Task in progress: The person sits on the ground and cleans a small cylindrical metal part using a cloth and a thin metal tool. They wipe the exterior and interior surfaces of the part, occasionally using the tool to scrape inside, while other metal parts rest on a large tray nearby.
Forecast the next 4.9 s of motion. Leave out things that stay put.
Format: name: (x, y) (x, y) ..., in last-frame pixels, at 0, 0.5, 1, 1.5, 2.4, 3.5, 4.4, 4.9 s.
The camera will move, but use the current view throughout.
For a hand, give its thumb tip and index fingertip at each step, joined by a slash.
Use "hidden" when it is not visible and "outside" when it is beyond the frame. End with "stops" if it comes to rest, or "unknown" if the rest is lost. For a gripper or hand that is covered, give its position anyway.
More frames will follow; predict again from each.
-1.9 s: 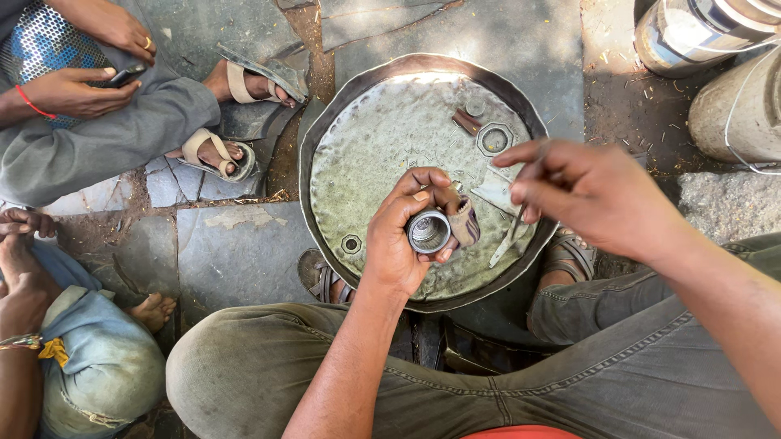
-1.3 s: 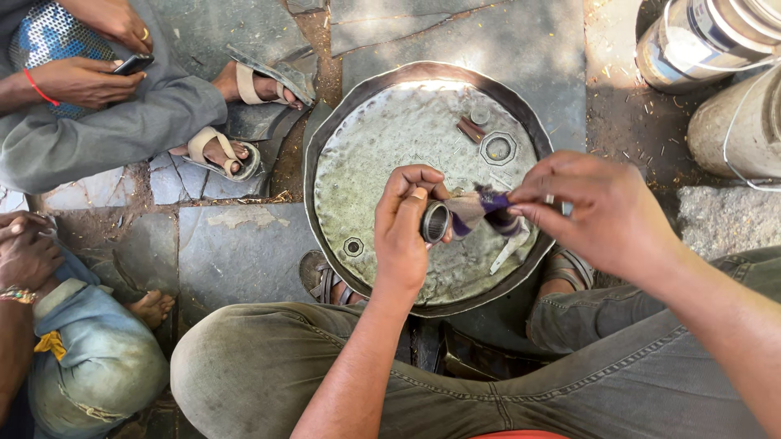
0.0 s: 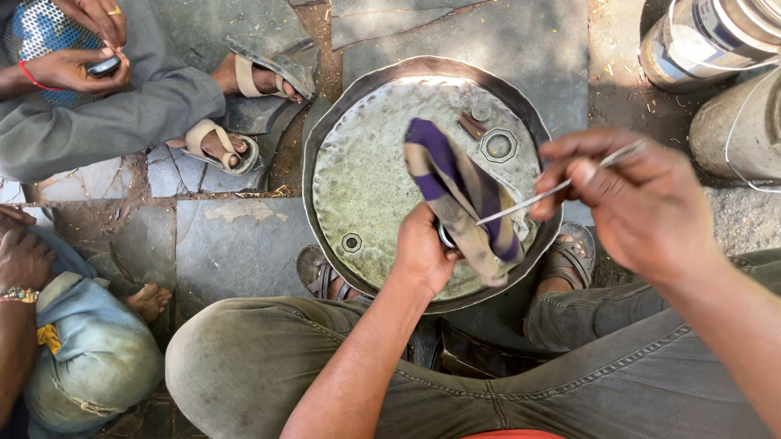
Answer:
small cylindrical metal cup: (447, 234) (435, 228) (439, 228) (435, 230) (415, 224) (446, 232) stops
purple and beige striped cloth: (464, 199) (444, 185) (461, 194) (461, 201) (446, 194) (478, 207) (485, 187) (483, 193)
thin metal tool: (559, 185) (503, 239) (507, 246) (503, 204) (493, 225) (542, 190) (573, 165) (566, 174)
left hand: (441, 203)/(459, 202) (424, 194)/(444, 195) (432, 200)/(452, 192) (428, 200)/(447, 175) (409, 193)/(429, 180) (437, 205)/(456, 185) (432, 206)/(457, 159) (436, 201)/(460, 177)
right hand: (576, 172)/(549, 154) (507, 260)/(483, 239) (497, 249)/(480, 236) (515, 187)/(492, 207) (505, 227)/(484, 224) (566, 181)/(538, 189) (546, 184)/(541, 180) (533, 197)/(525, 189)

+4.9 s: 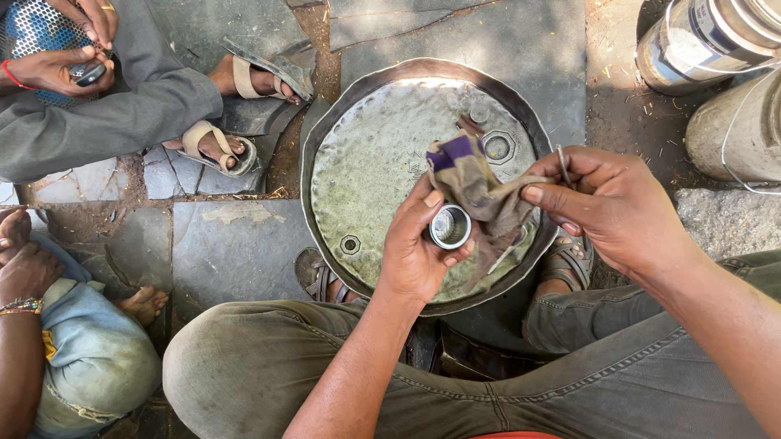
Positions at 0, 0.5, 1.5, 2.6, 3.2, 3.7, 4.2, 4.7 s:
small cylindrical metal cup: (449, 227) (388, 191) hidden (418, 201) (430, 212) (438, 221) (455, 225) (455, 224)
purple and beige striped cloth: (481, 189) (394, 144) (463, 158) (487, 195) (467, 259) (456, 232) (479, 247) (474, 226)
thin metal tool: (564, 171) (515, 153) (444, 127) stops
left hand: (433, 198)/(458, 174) (371, 156)/(380, 151) (412, 165)/(418, 176) (397, 170)/(415, 168) (437, 202)/(445, 182) (430, 194)/(432, 180) (437, 196)/(455, 207) (442, 189)/(454, 195)
right hand: (531, 194)/(523, 185) (483, 240)/(480, 229) (557, 115)/(548, 122) (495, 180)/(481, 187) (464, 261)/(457, 263) (453, 250)/(448, 246) (461, 252)/(461, 261) (459, 243)/(463, 247)

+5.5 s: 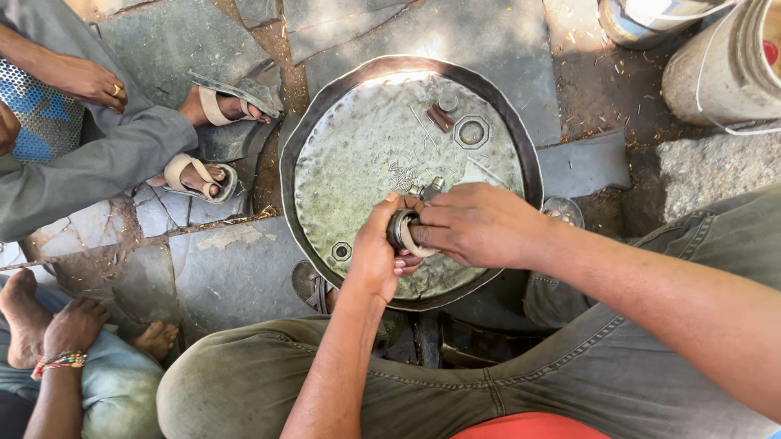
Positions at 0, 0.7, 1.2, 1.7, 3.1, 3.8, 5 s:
small cylindrical metal cup: (402, 230) (399, 230) (417, 240) (435, 234) (407, 229) (415, 252) (419, 218)
purple and beige striped cloth: (417, 235) (416, 237) (454, 204) (466, 261) (429, 226) (486, 335) (506, 328)
left hand: (390, 193)/(418, 211) (388, 191)/(418, 211) (406, 209)/(425, 220) (419, 211)/(427, 194) (389, 196)/(428, 173) (384, 219)/(431, 214) (407, 194)/(413, 191)
right hand: (443, 251)/(421, 235) (445, 259)/(427, 236) (448, 270)/(443, 255) (445, 244)/(444, 255) (435, 234)/(420, 216) (423, 260)/(418, 242) (432, 256)/(401, 236)

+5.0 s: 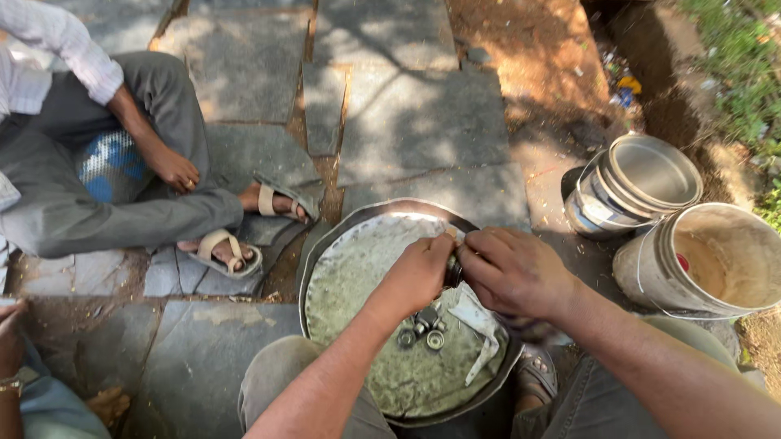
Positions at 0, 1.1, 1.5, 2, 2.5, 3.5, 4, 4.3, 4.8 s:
small cylindrical metal cup: (453, 267) (456, 251) (461, 256) (455, 308) (464, 386) (458, 373) (445, 372) (460, 380) (448, 373)
purple and beige striped cloth: (525, 327) (458, 286) (456, 289) (466, 360) (477, 436) (452, 397) (452, 403) (455, 399) (450, 404)
left hand: (453, 243)/(447, 252) (448, 229)/(453, 219) (452, 243)/(456, 206) (454, 275)/(458, 262) (464, 357)/(468, 341) (456, 352)/(449, 355) (446, 342)/(450, 344) (459, 354)/(465, 344) (451, 348)/(451, 353)
right hand: (473, 277)/(462, 253) (455, 255)/(458, 260) (462, 255)/(464, 252) (457, 304)/(470, 293) (472, 393)/(481, 373) (454, 358)/(460, 373) (452, 376)/(462, 367) (455, 368)/(458, 377) (452, 378)/(463, 369)

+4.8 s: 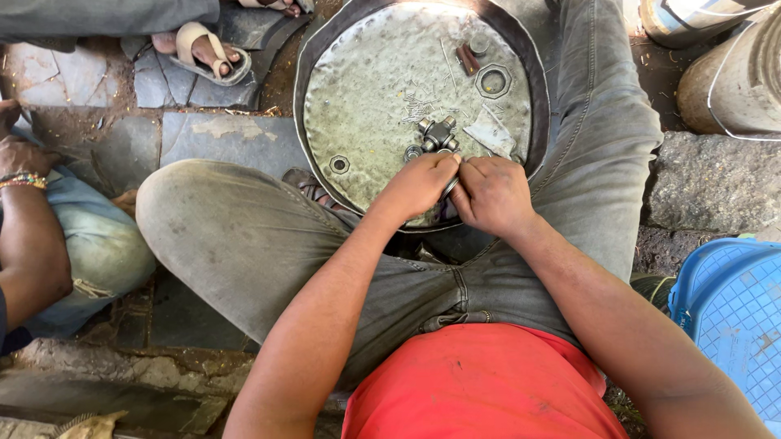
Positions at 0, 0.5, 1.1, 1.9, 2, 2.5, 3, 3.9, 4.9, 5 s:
small cylindrical metal cup: (449, 185) (458, 178) (454, 182) (448, 189) (451, 187) (437, 170) (438, 177) (436, 177) (421, 180) (421, 178)
purple and beige striped cloth: (447, 210) (457, 207) (452, 205) (455, 205) (488, 162) (473, 206) (478, 180) (476, 174) (429, 186) (429, 183)
left hand: (454, 158)/(456, 168) (455, 153)/(461, 145) (453, 152)/(452, 164) (451, 155)/(459, 158) (450, 154)/(457, 154) (431, 134)/(440, 150) (442, 139)/(451, 164) (440, 140)/(449, 166) (416, 146)/(429, 156) (418, 149)/(429, 161)
right hand: (451, 185)/(463, 178) (453, 173)/(453, 187) (456, 183)/(465, 179) (452, 189)/(462, 180) (455, 187)/(466, 182) (470, 168)/(461, 185) (482, 166)/(481, 141) (488, 153)/(485, 142) (440, 216)/(438, 202) (438, 213)/(439, 198)

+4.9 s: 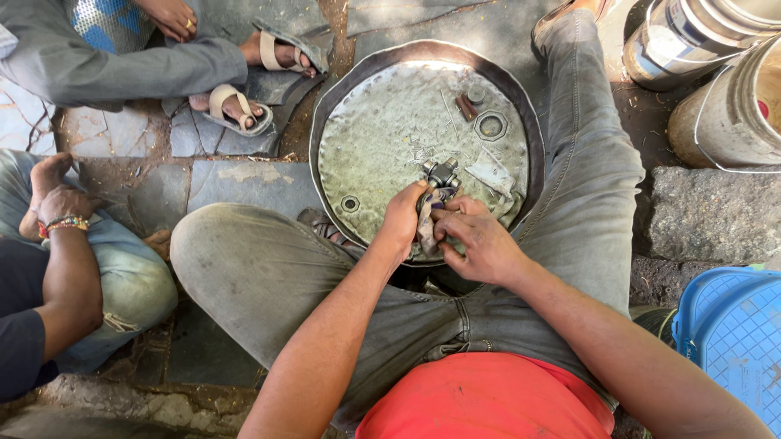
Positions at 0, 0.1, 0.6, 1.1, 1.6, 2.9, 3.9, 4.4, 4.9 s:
small cylindrical metal cup: (426, 215) (426, 212) (446, 211) (444, 212) (448, 220) (452, 222) (454, 217) (444, 210) (434, 204)
purple and beige striped cloth: (433, 219) (433, 217) (476, 208) (454, 209) (458, 213) (468, 211) (464, 202) (466, 210) (450, 189)
left hand: (421, 183)/(433, 192) (423, 186)/(433, 196) (442, 180)/(443, 195) (441, 178)/(443, 200) (447, 188)/(453, 215) (452, 195)/(452, 193) (454, 194)/(457, 195) (456, 196)/(455, 201) (430, 180)/(437, 201)
right hand: (443, 248)/(440, 235) (442, 246)/(442, 232) (497, 184)/(499, 178) (454, 218)/(454, 207) (456, 220)/(458, 211) (463, 221)/(466, 211) (464, 218)/(471, 203) (481, 193)/(485, 184) (454, 222)/(457, 198)

